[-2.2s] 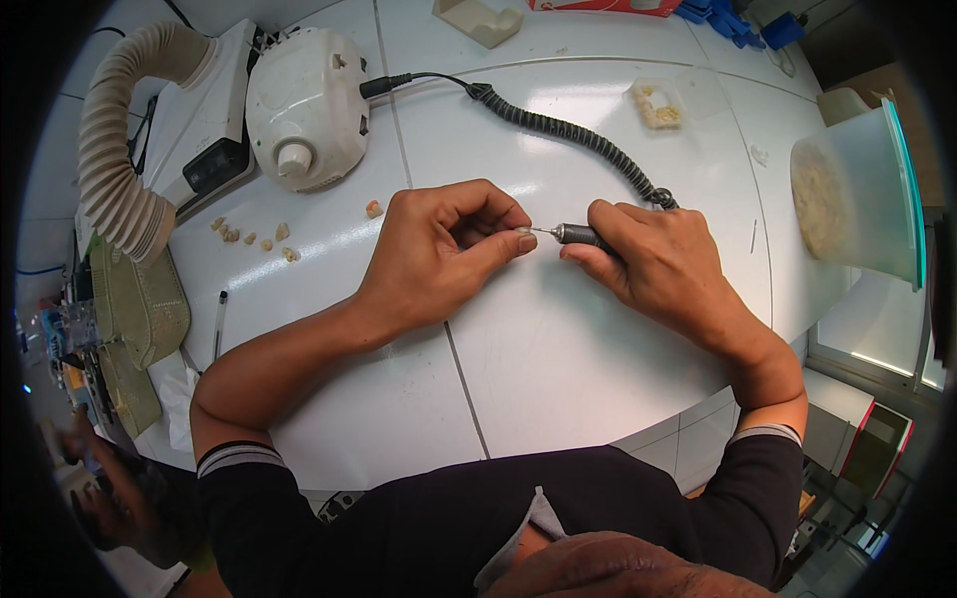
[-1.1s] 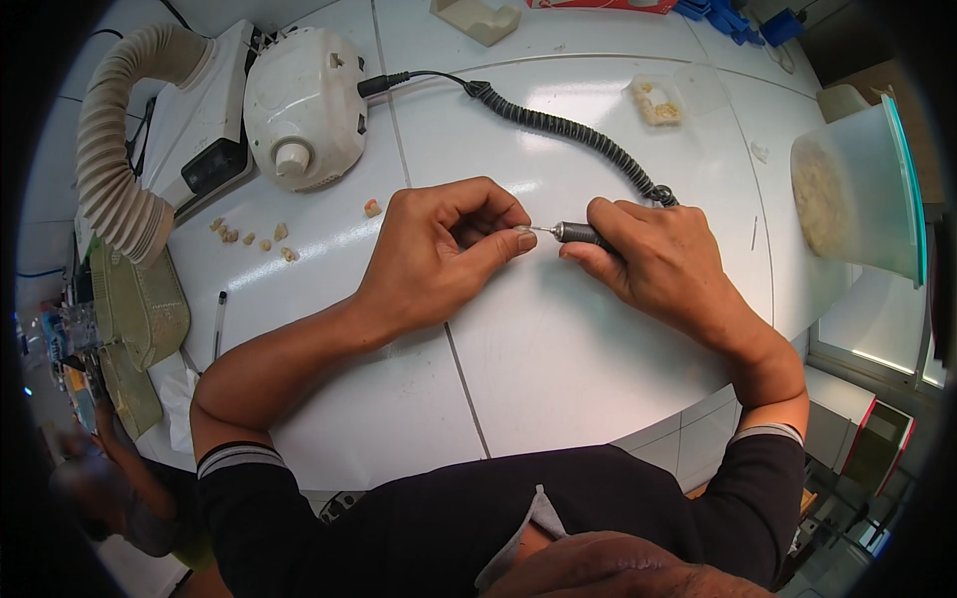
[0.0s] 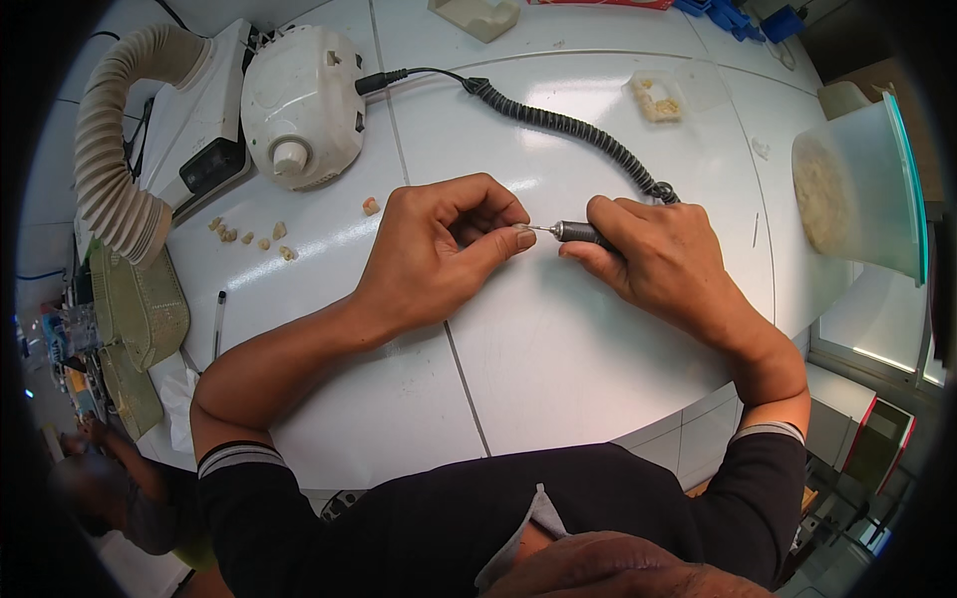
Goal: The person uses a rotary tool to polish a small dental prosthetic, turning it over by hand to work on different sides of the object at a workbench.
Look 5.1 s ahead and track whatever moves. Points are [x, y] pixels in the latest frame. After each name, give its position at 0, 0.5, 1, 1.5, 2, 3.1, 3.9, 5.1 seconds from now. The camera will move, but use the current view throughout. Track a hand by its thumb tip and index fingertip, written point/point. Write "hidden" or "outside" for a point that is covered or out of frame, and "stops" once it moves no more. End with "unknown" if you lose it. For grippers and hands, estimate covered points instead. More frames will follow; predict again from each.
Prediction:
dark rotary tool handpiece with coiled cord: [586, 232] [586, 231] [587, 230] [604, 204] [593, 169] [587, 157] [579, 168] [582, 221]
small ivory dental prosthetic: [522, 227] [522, 227] [521, 227] [518, 217] [512, 210] [523, 188] [501, 199] [513, 213]
left hand: [527, 241]/[518, 231] [527, 241]/[518, 231] [526, 240]/[517, 230] [514, 231]/[513, 219] [516, 221]/[500, 213] [528, 200]/[526, 171] [513, 217]/[503, 185] [513, 228]/[509, 206]
right hand: [563, 252]/[614, 236] [564, 253]/[613, 236] [564, 253]/[615, 237] [578, 220]/[623, 222] [570, 172]/[599, 194] [556, 158]/[585, 167] [558, 179]/[593, 191] [559, 241]/[610, 230]

